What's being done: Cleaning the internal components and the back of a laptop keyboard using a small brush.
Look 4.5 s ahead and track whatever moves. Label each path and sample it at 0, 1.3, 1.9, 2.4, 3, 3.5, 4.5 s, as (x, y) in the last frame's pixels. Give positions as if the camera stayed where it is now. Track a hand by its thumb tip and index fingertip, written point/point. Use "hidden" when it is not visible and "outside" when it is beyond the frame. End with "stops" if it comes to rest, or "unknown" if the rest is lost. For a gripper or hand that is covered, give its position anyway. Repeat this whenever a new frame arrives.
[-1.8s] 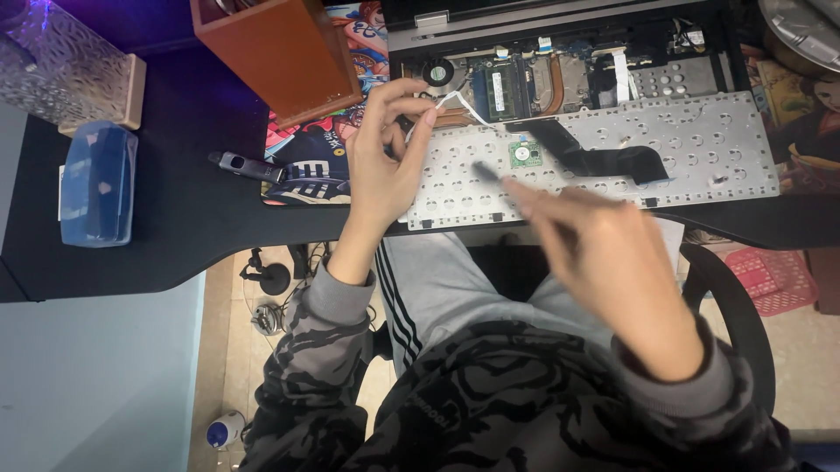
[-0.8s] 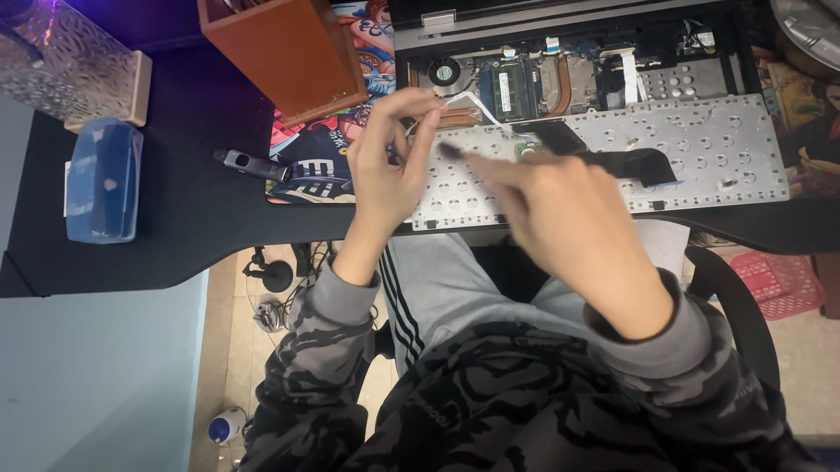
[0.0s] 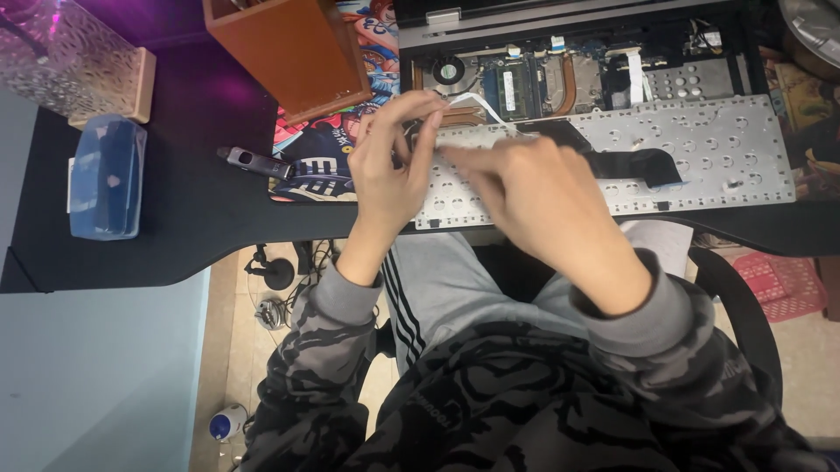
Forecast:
black and yellow toothbrush: (440, 149) (495, 150) (447, 180) (432, 207) (585, 176) (601, 191) (657, 189)
left hand: (436, 117)/(429, 97) (435, 119)/(434, 105) (427, 109)/(418, 87) (424, 102)/(410, 82) (436, 115)/(435, 91) (452, 151)/(451, 119) (602, 212)/(611, 175)
right hand: (460, 169)/(438, 155) (520, 177)/(493, 144) (488, 203)/(455, 181) (472, 225)/(440, 206) (616, 228)/(601, 187) (630, 230)/(613, 192) (670, 229)/(662, 195)

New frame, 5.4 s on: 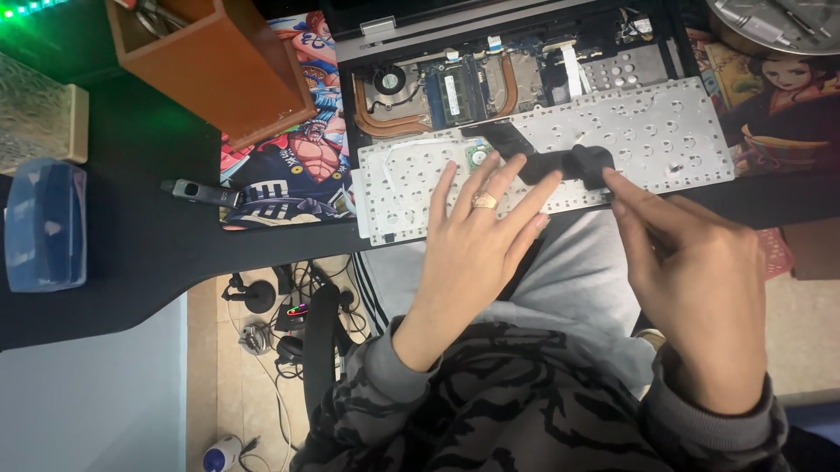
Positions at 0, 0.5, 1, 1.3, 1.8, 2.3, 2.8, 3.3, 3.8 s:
black and yellow toothbrush: (601, 172) (565, 164) (549, 166) (527, 168) (522, 154) (500, 131) (487, 127) (481, 144) (437, 161)
left hand: (545, 212)/(554, 175) (542, 212)/(549, 181) (541, 229)/(548, 189) (511, 223)/(540, 202) (509, 218)/(542, 200) (505, 215)/(533, 206) (506, 217)/(532, 213) (513, 240)/(516, 226) (434, 221)/(415, 179)
right hand: (624, 208)/(611, 174) (588, 201)/(574, 170) (571, 201)/(559, 170) (555, 204)/(538, 172) (550, 178)/(531, 154) (534, 161)/(515, 134) (524, 156)/(502, 129) (507, 179)/(492, 151) (462, 191)/(447, 164)

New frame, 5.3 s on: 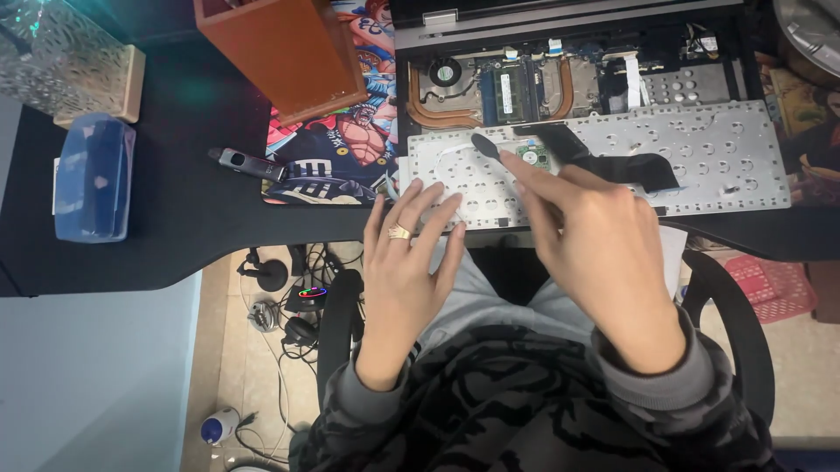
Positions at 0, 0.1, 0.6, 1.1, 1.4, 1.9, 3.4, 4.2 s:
black and yellow toothbrush: (495, 152) (487, 150) (476, 151) (447, 196) (457, 191) (501, 154) (831, 190) outside
left hand: (460, 226)/(459, 202) (457, 228)/(457, 203) (448, 234)/(447, 210) (436, 232)/(444, 212) (433, 230)/(440, 211) (496, 206)/(466, 167) (425, 204)/(409, 234) (437, 212)/(432, 254)
right hand: (524, 190)/(509, 155) (511, 184)/(499, 158) (501, 185)/(488, 153) (487, 224)/(458, 195) (497, 222)/(465, 192) (527, 190)/(512, 155) (782, 189)/(793, 210) (785, 192)/(820, 193)

